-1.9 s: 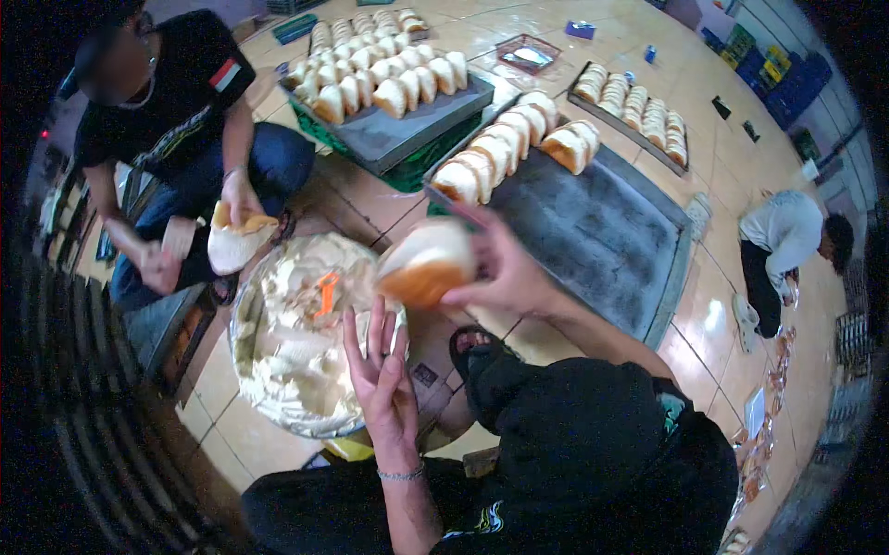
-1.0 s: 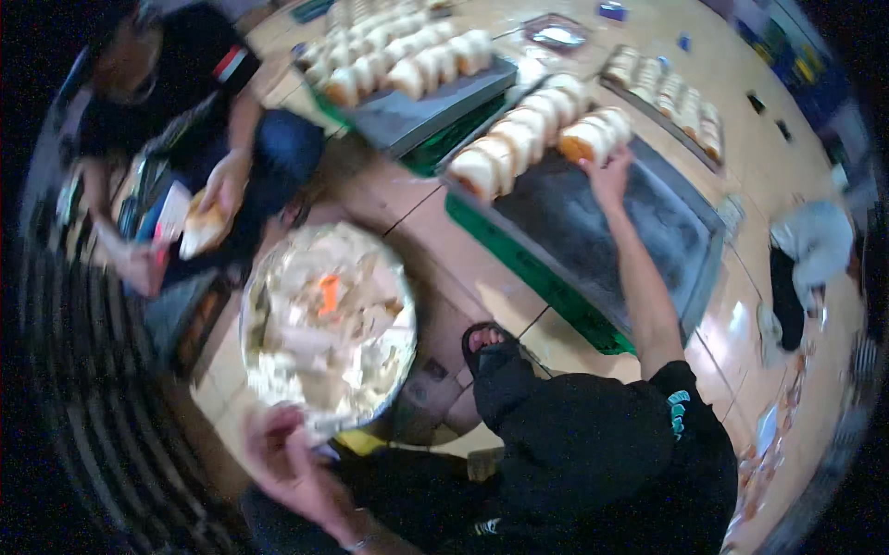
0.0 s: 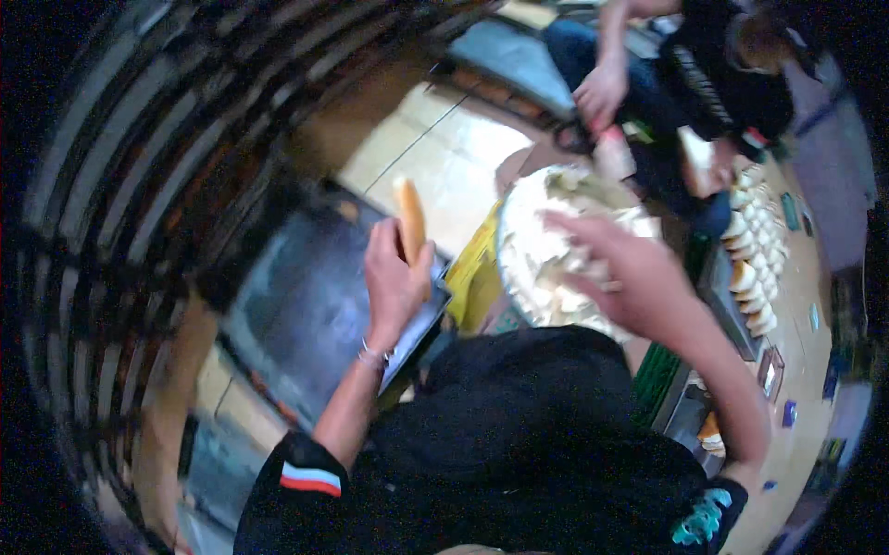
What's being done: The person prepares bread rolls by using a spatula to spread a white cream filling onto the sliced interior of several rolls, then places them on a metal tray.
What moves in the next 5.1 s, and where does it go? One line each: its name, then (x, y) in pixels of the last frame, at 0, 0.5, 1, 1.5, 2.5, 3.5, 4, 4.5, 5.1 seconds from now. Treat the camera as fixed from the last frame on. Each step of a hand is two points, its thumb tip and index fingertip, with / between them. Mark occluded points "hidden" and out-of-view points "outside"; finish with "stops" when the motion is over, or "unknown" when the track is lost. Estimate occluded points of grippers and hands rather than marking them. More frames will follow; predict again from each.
sliced oval bread roll: (410, 219) (655, 222) (672, 202) (657, 168) (653, 163) (647, 215) (639, 226) (623, 220) (573, 198)
left hand: (426, 243)/(405, 230) (643, 164)/(629, 133) (662, 209)/(650, 146) (645, 176)/(629, 132) (657, 185)/(627, 105) (648, 207)/(642, 196) (621, 177)/(627, 171) (630, 219)/(623, 205) (543, 183)/(557, 180)
right hand: (573, 280)/(546, 216) (674, 261)/(696, 198) (674, 261)/(689, 221) (672, 227)/(658, 208) (680, 193)/(665, 180) (699, 182)/(681, 184) (682, 187)/(671, 197) (672, 184)/(656, 194) (642, 294)/(644, 295)

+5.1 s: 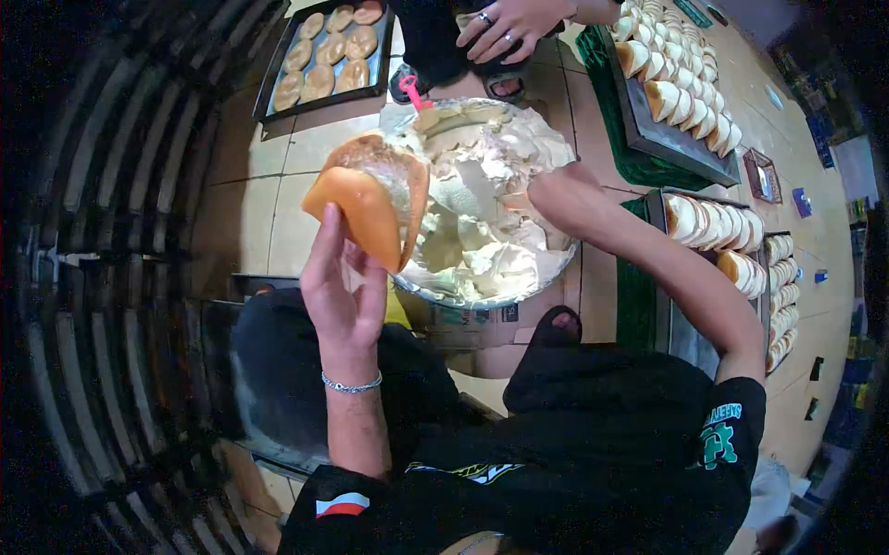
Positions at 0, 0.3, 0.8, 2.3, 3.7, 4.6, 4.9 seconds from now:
sliced oval bread roll: (368, 201) (357, 204) (349, 207) (435, 226) (382, 207) (396, 202) (382, 198)
orange-handled spatula: hidden (544, 211) (502, 252) (500, 151) (478, 147) (490, 201) (500, 229)
left hand: (321, 220)/(345, 194) (306, 224)/(328, 200) (297, 221)/(320, 197) (364, 218)/(405, 194) (345, 205)/(366, 185) (425, 212)/(371, 160) (408, 209)/(356, 163)
right hand: (554, 206)/(558, 204) (575, 211)/(577, 206) (526, 250)/(523, 247) (547, 171)/(516, 144) (545, 195)/(506, 152) (540, 255)/(516, 215) (565, 288)/(530, 238)

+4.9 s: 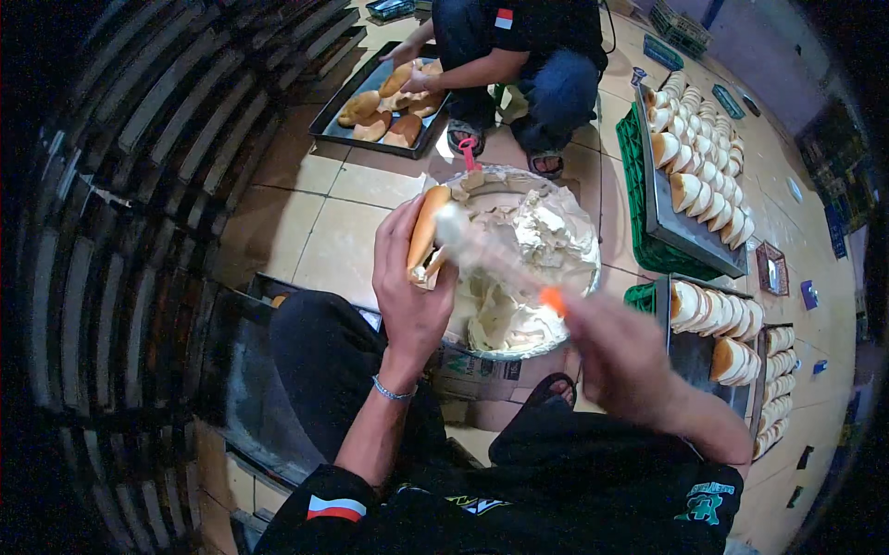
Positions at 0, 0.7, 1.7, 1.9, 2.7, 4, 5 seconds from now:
sliced oval bread roll: (431, 236) (419, 241) (422, 242) (413, 236) (424, 239) (469, 282) (417, 242)
orange-handled spatula: (525, 282) (479, 256) (489, 286) (469, 310) (464, 327) (538, 222) (485, 311)
left hand: (449, 251)/(416, 201) (457, 249)/(407, 208) (438, 251)/(404, 206) (434, 253)/(395, 205) (454, 249)/(403, 206) (445, 267)/(463, 247) (404, 228)/(421, 220)
right hand: (571, 337)/(550, 289) (535, 313)/(507, 263) (547, 343)/(519, 298) (551, 353)/(513, 315) (527, 348)/(510, 323) (607, 230)/(582, 213) (557, 327)/(530, 297)

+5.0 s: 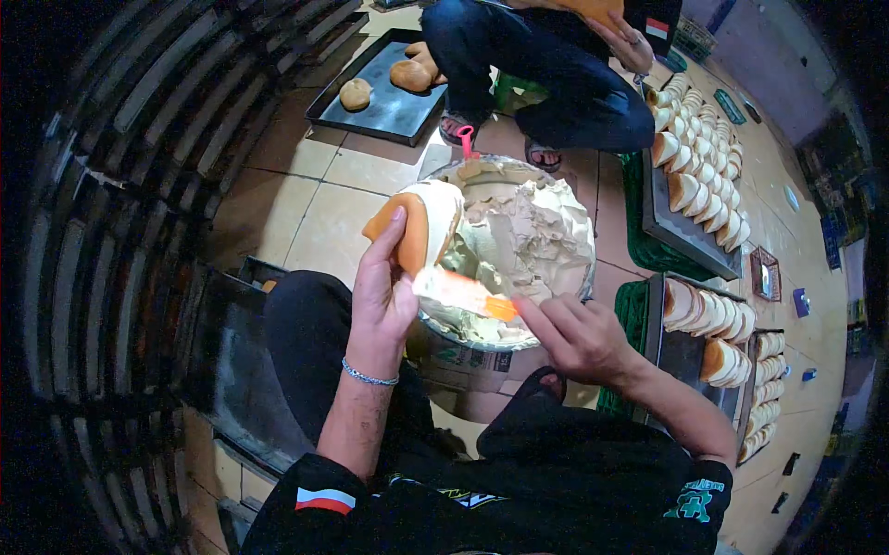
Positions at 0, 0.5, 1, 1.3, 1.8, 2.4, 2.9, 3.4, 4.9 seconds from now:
sliced oval bread roll: (415, 228) (441, 238) (452, 251) (450, 249) (444, 248) (460, 259) (477, 293) (476, 287) (486, 272)
orange-handled spatula: (481, 300) (539, 218) (548, 221) (552, 242) (561, 292) (570, 331) (566, 288) (565, 293) (554, 286)
left hand: (403, 214)/(420, 206) (424, 224)/(430, 215) (416, 232)/(446, 220) (419, 228)/(445, 218) (409, 236)/(435, 224) (441, 251)/(447, 231) (436, 263)/(474, 248) (433, 261)/(475, 246) (510, 290)/(494, 241)
right hand: (552, 318)/(527, 287) (581, 252)/(571, 224) (581, 252)/(570, 231) (589, 267)/(576, 248) (587, 337)/(583, 304) (587, 361)/(583, 356) (620, 326)/(614, 292) (620, 326)/(613, 298) (576, 346)/(576, 315)

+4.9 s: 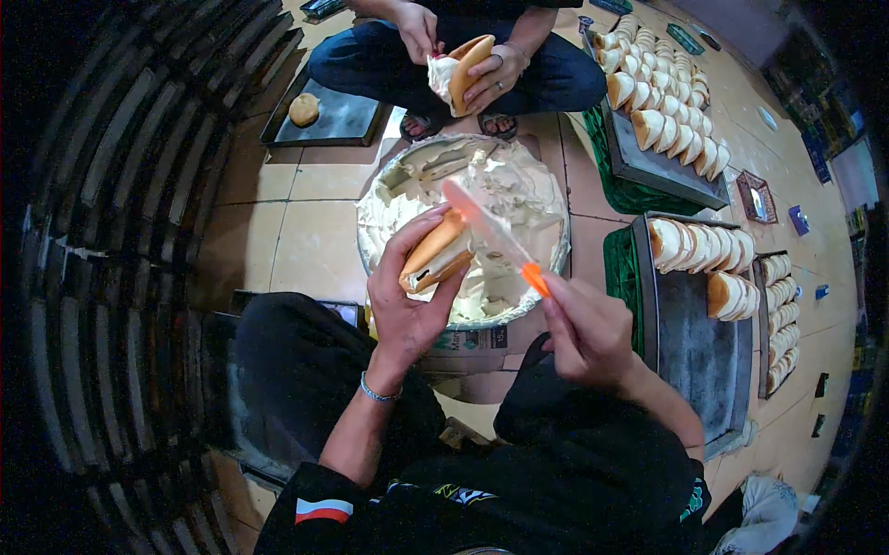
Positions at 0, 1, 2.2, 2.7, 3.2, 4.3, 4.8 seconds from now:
sliced oval bread roll: (436, 251) (392, 237) (491, 253) (715, 321) (709, 295) hidden hidden
orange-handled spatula: (508, 250) (458, 249) hidden (528, 232) stops
dark metal baking tray: (236, 402) (236, 402) (236, 402) hidden hidden (293, 412) (298, 520)
left hand: (466, 264)/(435, 218) (420, 243)/(373, 216) (503, 275)/(484, 234) (530, 305)/(522, 263) (406, 276)/(397, 237) (316, 468)/(315, 467) outside
right hand: (550, 309)/(540, 276) (505, 298)/(497, 274) (519, 304)/(572, 198) (704, 329)/(737, 329) (703, 304)/(728, 316) (317, 249)/(302, 252) (273, 257)/(264, 253)

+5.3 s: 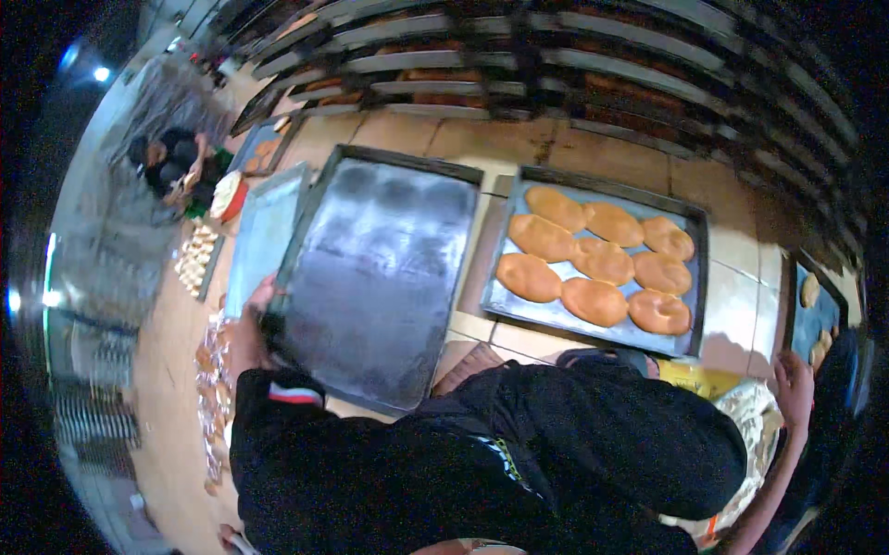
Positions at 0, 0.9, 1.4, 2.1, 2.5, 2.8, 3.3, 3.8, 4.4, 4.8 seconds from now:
dark metal baking tray: (372, 277) (362, 278) (350, 282) (471, 202) stops
golden oval bun: (660, 311) (660, 311) (660, 311) (672, 312) (670, 313) (700, 290) (696, 314) (711, 347) (669, 278) (681, 276)
golden oval bun: (663, 273) (663, 273) (663, 273) (663, 273) (661, 269) (695, 254) (660, 287) (670, 273) (678, 261) (683, 252)
golden oval bun: (668, 239) (668, 239) (668, 239) (668, 239) (668, 239) (686, 234) (721, 237) (721, 237) (732, 243) (720, 219)
left hand: (278, 285)/(278, 281) (426, 294)/(420, 269) (397, 295)/(395, 285) (663, 318)/(668, 300) (675, 333)/(697, 313) (695, 301)/(700, 283) (697, 296)/(690, 294) (706, 264)/(707, 263) (683, 246)/(674, 239) (679, 202)/(672, 201)
right hand: (780, 367)/(784, 356) (746, 382)/(748, 370) (739, 387)/(740, 375) (744, 410)/(747, 401) (711, 428)/(715, 421) (671, 310)/(699, 300) (695, 320)/(692, 320) (710, 363)/(712, 363) (666, 282)/(674, 289) (677, 286)/(684, 287)

